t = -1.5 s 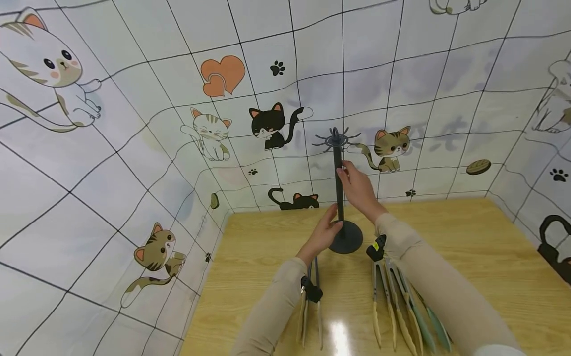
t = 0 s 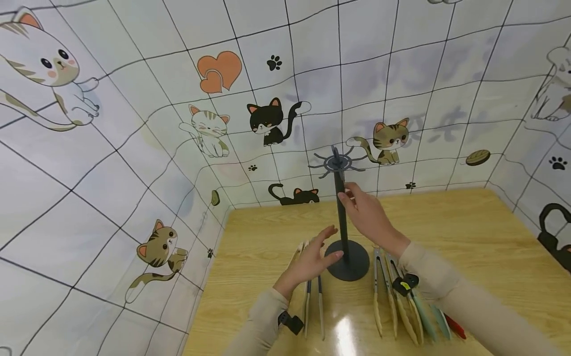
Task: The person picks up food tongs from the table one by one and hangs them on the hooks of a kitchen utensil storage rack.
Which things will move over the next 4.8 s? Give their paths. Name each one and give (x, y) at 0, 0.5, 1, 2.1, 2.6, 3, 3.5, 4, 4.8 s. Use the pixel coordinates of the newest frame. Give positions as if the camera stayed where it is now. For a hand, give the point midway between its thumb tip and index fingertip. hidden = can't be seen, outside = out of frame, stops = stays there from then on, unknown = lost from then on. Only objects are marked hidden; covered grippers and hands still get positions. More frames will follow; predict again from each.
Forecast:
beige food tongs: (288, 276) (288, 276) (286, 278) (279, 262) (279, 229) (288, 207) (297, 204) (306, 207) (318, 207)
left hand: (340, 238) (295, 254) (291, 275) (280, 254) (282, 221) (289, 207) (297, 206) (304, 208) (317, 208)
right hand: (343, 191) (360, 165) (334, 175) stops

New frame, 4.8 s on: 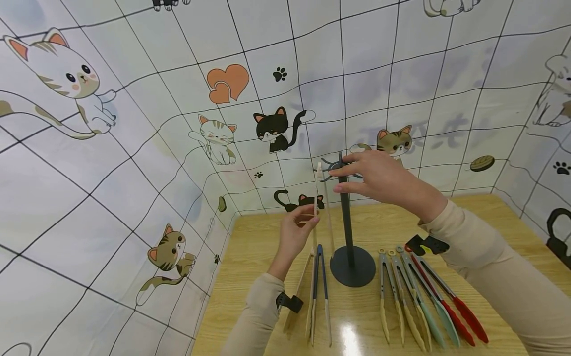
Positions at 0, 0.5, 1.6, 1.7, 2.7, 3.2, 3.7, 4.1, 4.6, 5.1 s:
beige food tongs: (322, 210) (324, 210) (332, 207) (332, 207) (335, 199) stops
pale pink food tongs: (302, 290) (302, 290) (302, 290) (302, 290) (302, 290) (304, 287) (303, 282) (300, 269) (298, 242) (300, 217)
left hand: (321, 212) (326, 211) (328, 207) (328, 206) (309, 255) (306, 276) (302, 272) (301, 261) (298, 232) (300, 209)
right hand: (336, 183) (340, 185) (345, 179) (346, 179) (349, 184) stops

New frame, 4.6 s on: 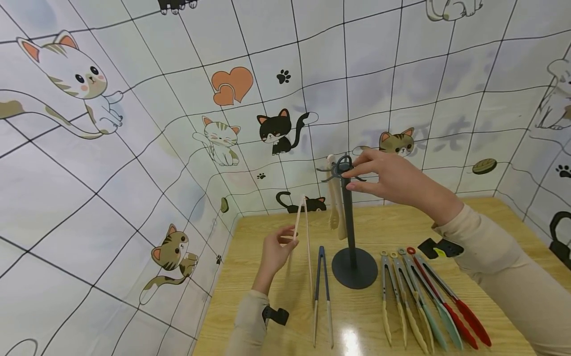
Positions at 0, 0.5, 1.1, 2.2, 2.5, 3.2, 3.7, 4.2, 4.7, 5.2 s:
pale pink food tongs: (302, 242) (304, 217) (312, 205) (330, 209) (332, 209) (332, 209) (340, 202) stops
left hand: (301, 233) (303, 210) (311, 202) (326, 209) (327, 211) (327, 215) (324, 265) (321, 285) stops

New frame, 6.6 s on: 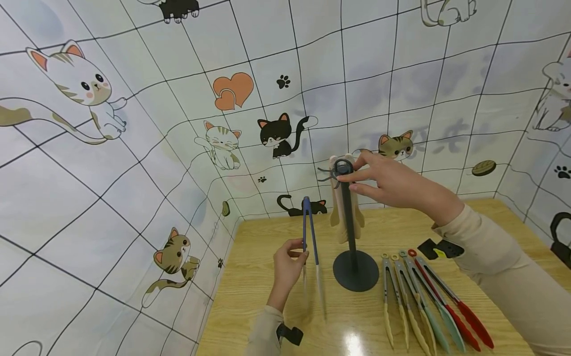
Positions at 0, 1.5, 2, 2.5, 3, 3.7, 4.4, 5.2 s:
blue food tongs: (310, 252) (311, 207) (313, 207) (317, 209) (321, 213) (326, 213) (331, 212) (344, 217)
left hand: (310, 247) (311, 210) (313, 210) (316, 211) (321, 216) (326, 216) (327, 215) (335, 181)

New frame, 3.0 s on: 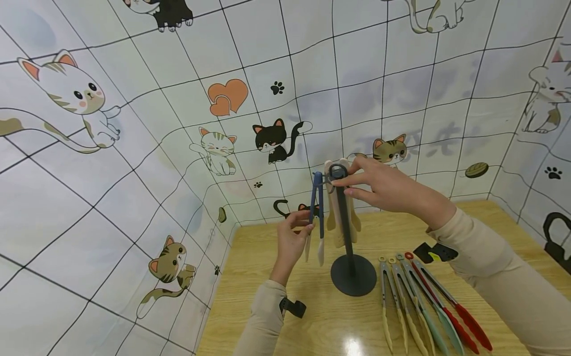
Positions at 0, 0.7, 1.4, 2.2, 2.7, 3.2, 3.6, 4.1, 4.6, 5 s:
blue food tongs: (316, 218) (322, 217) (326, 216) (339, 223) stops
left hand: (316, 220) (322, 220) (322, 219) (330, 185) (343, 185) (346, 186) (353, 190) stops
right hand: (345, 189) (345, 189) (345, 190) (347, 192) (352, 193) (354, 190) (354, 188) (400, 172) (427, 237) (433, 271)

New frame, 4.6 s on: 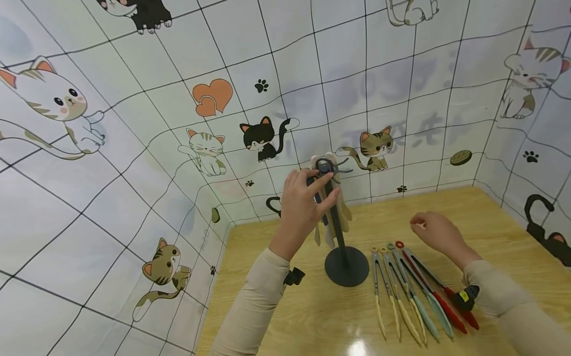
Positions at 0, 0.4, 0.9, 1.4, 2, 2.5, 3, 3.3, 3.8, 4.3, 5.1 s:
red food tongs: (438, 288) (438, 288) (436, 286) (435, 285) (434, 263) (409, 215) (386, 199) (383, 197) (377, 201) (370, 205) (352, 206)
right hand: (413, 226) (421, 259) (422, 268) (423, 263) (419, 234) (401, 191) (381, 180) (378, 179) (372, 183) (367, 186) (357, 189)

